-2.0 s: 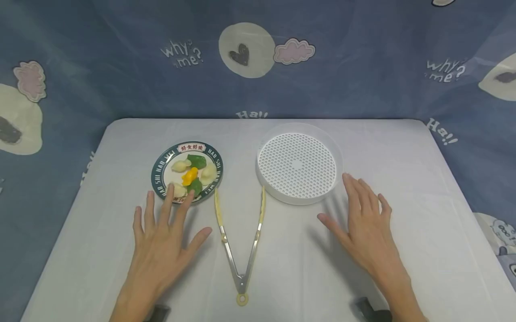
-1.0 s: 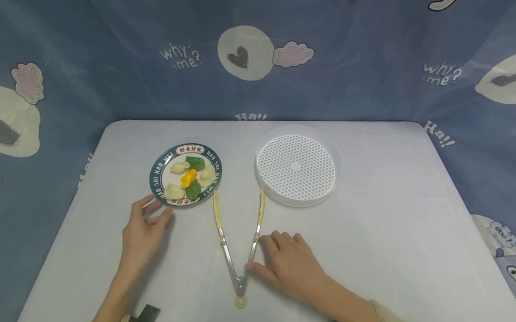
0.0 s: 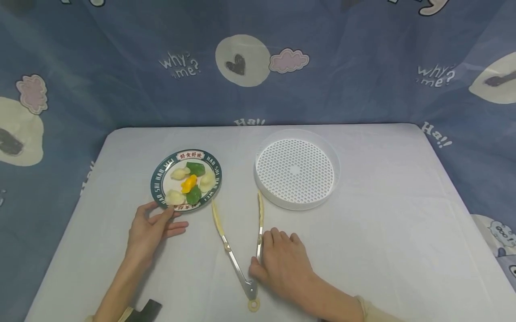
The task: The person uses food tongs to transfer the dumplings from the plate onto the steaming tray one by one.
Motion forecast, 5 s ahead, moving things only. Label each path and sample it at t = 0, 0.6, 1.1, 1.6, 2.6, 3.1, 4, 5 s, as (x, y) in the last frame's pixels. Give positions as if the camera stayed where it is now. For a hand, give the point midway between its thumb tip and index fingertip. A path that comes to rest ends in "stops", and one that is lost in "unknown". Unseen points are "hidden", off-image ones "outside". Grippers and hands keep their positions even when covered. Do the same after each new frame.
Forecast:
metal tongs with yellow tips: (244, 250) (257, 239) (258, 240) (256, 235) (232, 222) (225, 218) (222, 210) (287, 184)
green dumpling: (193, 195) (193, 195) (193, 195) (193, 195) (193, 195) (193, 195) (194, 194) (259, 160)
right hand: (254, 252) (269, 238) (257, 248) (261, 237) (234, 229) (227, 223) (224, 217) (288, 198)

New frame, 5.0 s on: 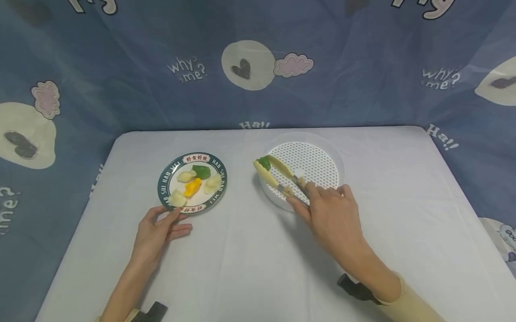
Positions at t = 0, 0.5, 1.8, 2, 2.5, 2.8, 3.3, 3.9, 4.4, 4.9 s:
metal tongs with yellow tips: (293, 186) (301, 184) (267, 196) (259, 199) (240, 198) (236, 199) (235, 197) (239, 196) (252, 191) (290, 180)
green dumpling: (264, 163) (274, 162) (275, 158) stops
white dumpling: (212, 184) (212, 184) (212, 184) (212, 184) (212, 184) (212, 184) (212, 185) (215, 184) (226, 178) (265, 165)
right hand: (293, 201) (303, 202) (268, 209) (259, 211) (240, 206) (236, 205) (235, 203) (240, 204) (251, 200) (290, 195)

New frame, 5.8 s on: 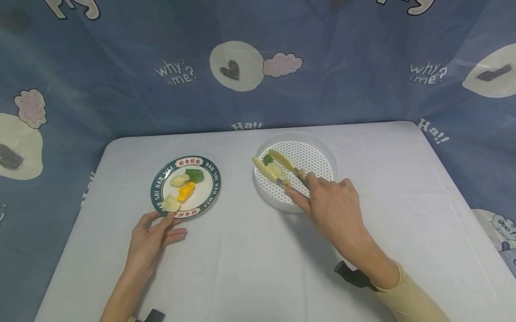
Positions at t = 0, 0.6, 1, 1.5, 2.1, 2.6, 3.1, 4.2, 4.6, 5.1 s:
metal tongs with yellow tips: (293, 178) (265, 187) (248, 192) (227, 186) (220, 183) (224, 184) (254, 181) (296, 173) (296, 173) (276, 181)
white dumpling: (276, 169) (293, 167) stops
green dumpling: (195, 175) (195, 175) (195, 175) (195, 175) (192, 171) (197, 171) (220, 164) (260, 161) (265, 165) (265, 162)
right hand: (292, 193) (260, 193) (245, 201) (226, 194) (218, 189) (225, 191) (252, 191) (295, 187) (295, 187) (273, 189)

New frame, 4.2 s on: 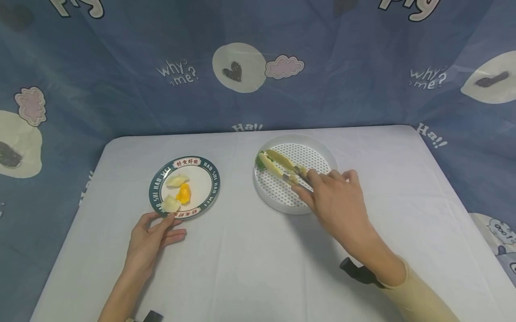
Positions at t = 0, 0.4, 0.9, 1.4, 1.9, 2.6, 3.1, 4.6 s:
metal tongs with yellow tips: (298, 175) (298, 175) (277, 182) (239, 198) (217, 200) (213, 204) (243, 189) (297, 184)
yellow dumpling: (184, 194) (184, 194) (184, 194) (184, 194) (184, 194) (190, 192) (215, 172) (275, 177)
right hand: (296, 189) (296, 189) (274, 190) (239, 204) (217, 207) (212, 208) (240, 196) (295, 198)

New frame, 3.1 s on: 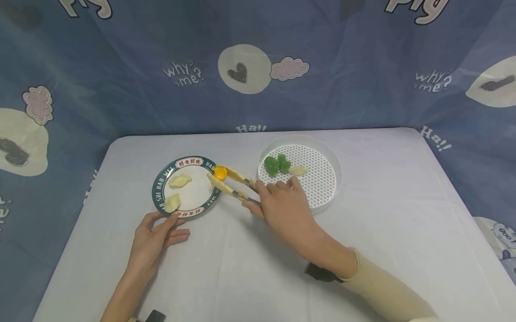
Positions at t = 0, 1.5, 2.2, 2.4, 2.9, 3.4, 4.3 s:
metal tongs with yellow tips: (247, 190) (301, 185) (264, 199) (245, 206) (207, 208) (202, 208) (207, 199)
yellow dumpling: (220, 173) (282, 178) stops
white dumpling: (172, 203) (172, 203) (172, 203) (172, 203) (172, 203) (172, 203) (179, 193)
right hand: (244, 197) (299, 200) (263, 210) (245, 217) (208, 215) (201, 215) (205, 202)

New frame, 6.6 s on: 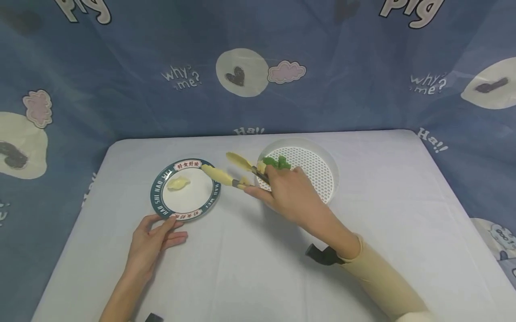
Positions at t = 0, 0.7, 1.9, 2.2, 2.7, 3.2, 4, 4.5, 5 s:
metal tongs with yellow tips: (251, 176) (210, 186) (221, 185) (245, 176) (297, 164) (319, 162) (299, 165) (254, 183) (229, 196)
white dumpling: (178, 183) (178, 183) (194, 176) (214, 165) (269, 147) (291, 146) (295, 158) stops
right hand: (251, 189) (208, 190) (222, 192) (243, 185) (295, 174) (316, 177) (296, 180) (253, 193) (228, 204)

